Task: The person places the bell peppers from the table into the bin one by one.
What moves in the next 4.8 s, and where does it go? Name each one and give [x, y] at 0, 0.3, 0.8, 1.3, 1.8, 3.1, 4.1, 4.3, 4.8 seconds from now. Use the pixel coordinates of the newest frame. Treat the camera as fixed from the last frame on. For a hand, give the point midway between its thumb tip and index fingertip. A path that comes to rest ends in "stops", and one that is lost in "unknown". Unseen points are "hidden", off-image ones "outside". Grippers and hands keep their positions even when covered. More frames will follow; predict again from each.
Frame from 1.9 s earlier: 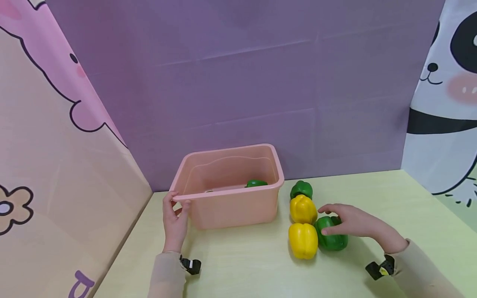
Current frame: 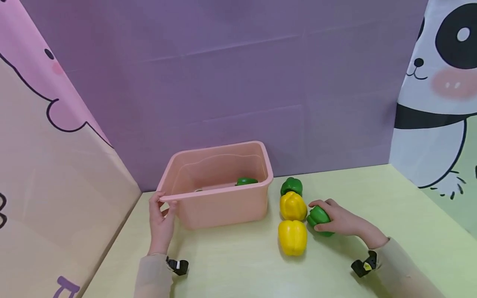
green bell pepper: [320, 221] [321, 217] [323, 215] [325, 215] [327, 213] stops
right hand: [303, 216] [304, 213] [306, 211] [309, 209] stops

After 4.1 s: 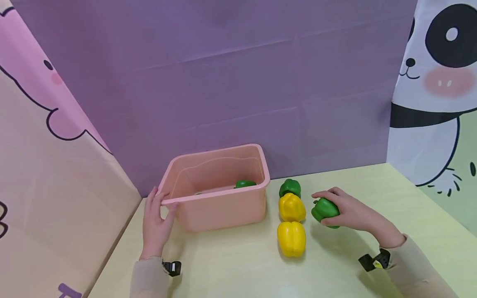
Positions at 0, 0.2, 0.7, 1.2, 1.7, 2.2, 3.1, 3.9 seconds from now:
green bell pepper: [326, 213] [326, 212] [326, 212] [328, 210] [326, 204] [322, 198] [310, 187] [299, 175]
right hand: [308, 209] [309, 209] [308, 209] [310, 207] [308, 203] [305, 197] [292, 188] [282, 175]

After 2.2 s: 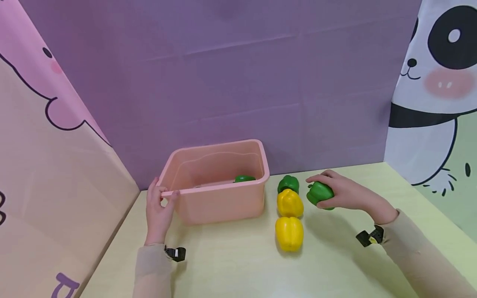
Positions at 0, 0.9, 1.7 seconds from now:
green bell pepper: [320, 195] [309, 184] [298, 172]
right hand: [304, 194] [291, 184] [282, 171]

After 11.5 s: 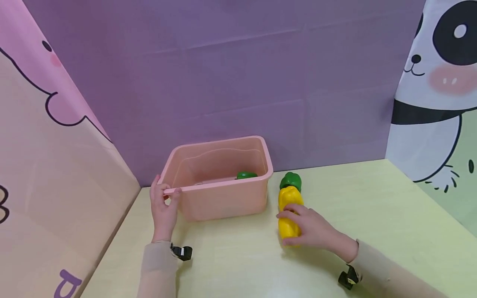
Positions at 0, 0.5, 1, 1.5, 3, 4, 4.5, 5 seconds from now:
yellow bell pepper: [290, 229] [289, 230] [292, 232] [299, 232] [305, 229] [303, 220] [303, 214] [305, 208]
right hand: [273, 227] [273, 235] [278, 237] [285, 238] [290, 231] [287, 224] [287, 218] [288, 211]

